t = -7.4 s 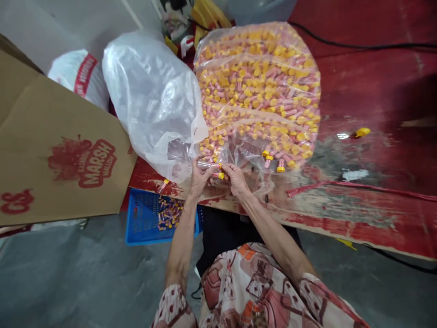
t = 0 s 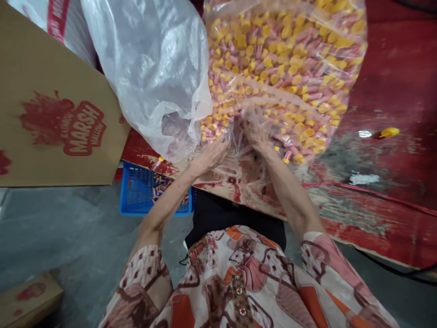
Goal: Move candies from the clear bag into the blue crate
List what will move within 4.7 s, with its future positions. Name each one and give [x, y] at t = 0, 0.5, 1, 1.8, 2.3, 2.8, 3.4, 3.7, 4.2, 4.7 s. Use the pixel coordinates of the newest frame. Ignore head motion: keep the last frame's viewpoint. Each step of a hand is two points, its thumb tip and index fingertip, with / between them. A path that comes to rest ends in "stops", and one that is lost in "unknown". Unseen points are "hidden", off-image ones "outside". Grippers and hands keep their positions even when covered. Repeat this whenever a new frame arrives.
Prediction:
pink and yellow candy: hidden hidden hidden hidden hidden [239, 137] [231, 144] [225, 153] hidden hidden
pink and yellow candy: hidden hidden hidden hidden [242, 124] [242, 124] [242, 124] [242, 124] [253, 124] [233, 144]
left hand: [224, 152]/[228, 148] [180, 169]/[182, 171] [178, 112]/[176, 112] [235, 155]/[241, 158] [226, 163]/[232, 161] [171, 155]/[177, 153] [182, 130]/[181, 125] [221, 148]/[221, 147] [222, 154]/[224, 155] [170, 152]/[177, 149]
right hand: [242, 113]/[241, 118] [228, 151]/[224, 148] [228, 151]/[224, 149] [255, 128]/[249, 128] [249, 113]/[249, 118] [235, 140]/[236, 140] [231, 145]/[230, 147] [224, 152]/[227, 148] [246, 127]/[243, 123] [233, 149]/[230, 146]

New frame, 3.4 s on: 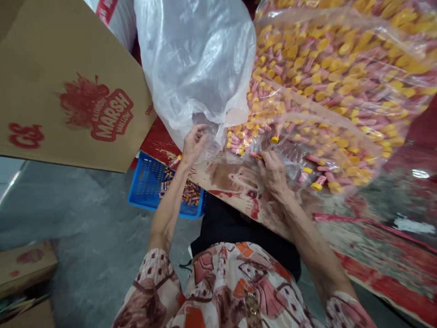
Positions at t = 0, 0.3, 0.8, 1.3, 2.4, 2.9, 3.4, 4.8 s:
pink and yellow candy: [257, 156] [250, 164] hidden hidden hidden hidden hidden hidden
pink and yellow candy: [275, 138] [275, 138] [285, 139] [259, 156] [247, 161] hidden hidden hidden
left hand: [209, 133]/[207, 127] [246, 158]/[246, 156] [245, 164]/[247, 166] [192, 152]/[198, 150] [240, 149]/[241, 146] [249, 164]/[252, 166] [209, 170]/[212, 170] [242, 153]/[236, 151]
right hand: [257, 157]/[255, 158] [250, 164]/[253, 159] [276, 141]/[273, 135] [258, 161]/[255, 157] [245, 158]/[249, 156] [273, 154]/[267, 144] [278, 132]/[275, 129] [252, 145]/[250, 153]

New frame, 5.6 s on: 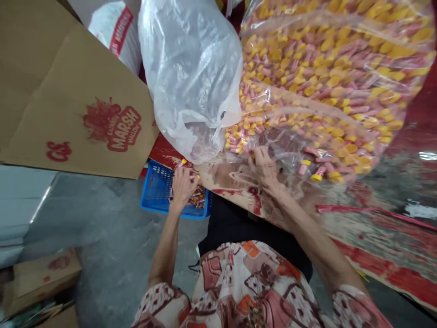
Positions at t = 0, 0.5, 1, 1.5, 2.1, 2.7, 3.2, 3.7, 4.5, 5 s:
translucent white plastic bag: [193, 75] [193, 75] [193, 75] [193, 75] [193, 75] [193, 75] [193, 75] [193, 75] [187, 70] [184, 68]
pink and yellow candy: [252, 155] [249, 154] [256, 154] [251, 158] [255, 154] [247, 160] [245, 164] [184, 162] hidden hidden
left hand: [195, 173]/[196, 170] [194, 125]/[193, 128] [230, 160]/[231, 155] [219, 154]/[216, 152] [241, 159]/[240, 156] [242, 161]/[239, 158] [246, 159]/[244, 160] [191, 170]/[195, 167] unknown
right hand: [251, 155]/[247, 152] [251, 159]/[245, 153] [253, 154]/[253, 154] [249, 156]/[249, 158] [252, 153]/[253, 157] [246, 159]/[242, 158] [275, 147]/[266, 146] [278, 135]/[272, 130] [268, 129]/[265, 131] [271, 129]/[271, 132]

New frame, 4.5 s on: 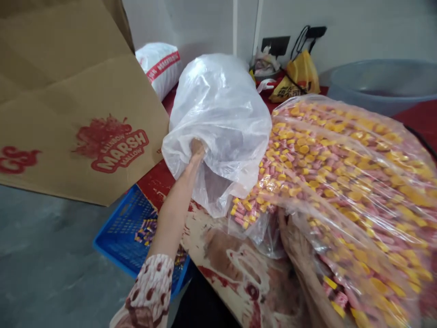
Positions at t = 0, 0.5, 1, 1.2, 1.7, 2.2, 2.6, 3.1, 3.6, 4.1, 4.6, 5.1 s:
translucent white plastic bag: [220, 138] [218, 129] [217, 142] stops
pink and yellow candy: hidden hidden hidden hidden hidden [263, 252] [235, 245] [207, 239] hidden hidden hidden hidden
pink and yellow candy: hidden hidden hidden hidden hidden [270, 232] [270, 232] [272, 237] [255, 258] hidden hidden hidden
right hand: [281, 211]/[275, 207] [284, 210]/[281, 210] [290, 228]/[287, 220] [295, 243]/[287, 233] [288, 235]/[287, 219] [268, 259]/[266, 245] [274, 236]/[267, 225] [270, 235]/[263, 230] [256, 257]/[258, 255] [287, 245]/[276, 232] [279, 208]/[277, 198] [292, 227]/[285, 210]

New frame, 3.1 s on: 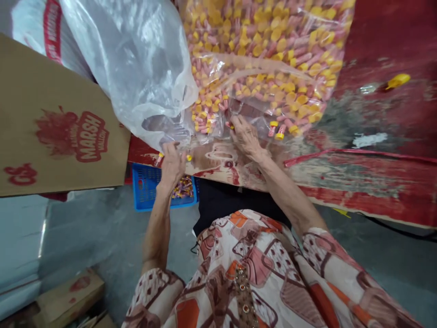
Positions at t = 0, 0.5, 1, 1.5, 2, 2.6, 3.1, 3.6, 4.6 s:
pink and yellow candy: [231, 127] [217, 143] hidden hidden hidden hidden hidden hidden hidden
pink and yellow candy: hidden hidden hidden hidden hidden [241, 96] [216, 131] hidden hidden
left hand: [187, 150]/[182, 143] [215, 149]/[215, 144] [225, 147]/[227, 147] [187, 163]/[188, 164] [169, 137]/[169, 131] [222, 137]/[222, 128] [214, 133]/[214, 133] [219, 140]/[222, 135] [174, 130]/[177, 128]
right hand: [230, 127]/[226, 128] [216, 142]/[223, 143] [245, 125]/[236, 123] [230, 103]/[229, 97] [245, 111]/[239, 103] [243, 103]/[238, 98] [218, 130]/[219, 135] unknown

